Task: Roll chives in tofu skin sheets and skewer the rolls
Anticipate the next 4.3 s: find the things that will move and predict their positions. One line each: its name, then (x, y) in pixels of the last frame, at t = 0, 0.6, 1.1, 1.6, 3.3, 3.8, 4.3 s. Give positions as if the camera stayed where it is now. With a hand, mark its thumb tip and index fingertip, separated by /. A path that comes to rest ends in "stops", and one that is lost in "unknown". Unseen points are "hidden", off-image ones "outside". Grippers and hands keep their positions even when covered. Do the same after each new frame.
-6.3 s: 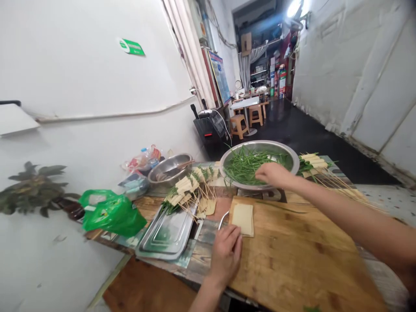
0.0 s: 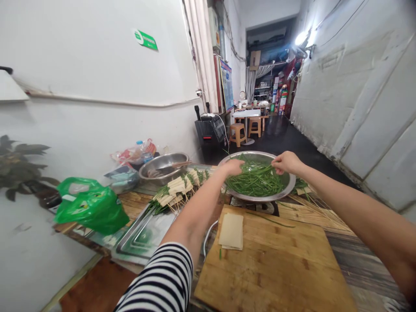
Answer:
small bunch of green chives: (265, 167) (264, 167) (261, 164) (256, 176) (217, 181) (179, 218) (186, 222)
left hand: (248, 163)/(251, 161) (267, 173)/(265, 180) (257, 167)/(258, 170) (260, 161)/(261, 163) (219, 185)/(213, 194) (186, 220)/(184, 225) (193, 227)/(189, 233)
right hand: (268, 168)/(270, 168) (267, 165)/(271, 164) (269, 161)/(265, 163) (259, 192)/(249, 183) (243, 222)/(242, 219) (234, 231)/(239, 241) (230, 231)/(234, 234)

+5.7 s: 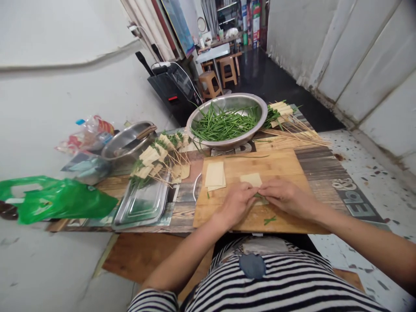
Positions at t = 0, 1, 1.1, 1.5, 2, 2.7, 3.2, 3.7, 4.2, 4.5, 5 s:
left hand: (259, 197)/(262, 195) (253, 198)/(256, 202) (254, 198)/(256, 202) (256, 202)/(256, 202) (254, 200)/(256, 202) (255, 199)/(252, 206) (256, 200)/(253, 205) (256, 200)/(253, 205) (256, 200)/(256, 202) (256, 201)/(255, 199) (255, 200)/(257, 197)
right hand: (264, 195)/(257, 198) (263, 201)/(265, 204) (261, 199)/(265, 204) unknown

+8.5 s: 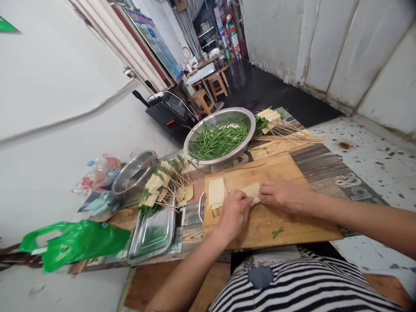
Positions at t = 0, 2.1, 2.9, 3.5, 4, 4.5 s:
pale tofu skin sheet: (252, 193) (252, 184) stops
bamboo skewer: hidden (304, 138) (299, 151) (306, 191) (282, 177) (279, 184)
left hand: (253, 202)/(254, 203) (249, 189)/(253, 187) (249, 188)/(253, 187) stops
right hand: (262, 201)/(266, 203) (318, 138)/(321, 144) (314, 152)/(314, 155) (322, 198)/(328, 202) (299, 184)/(300, 189) unknown

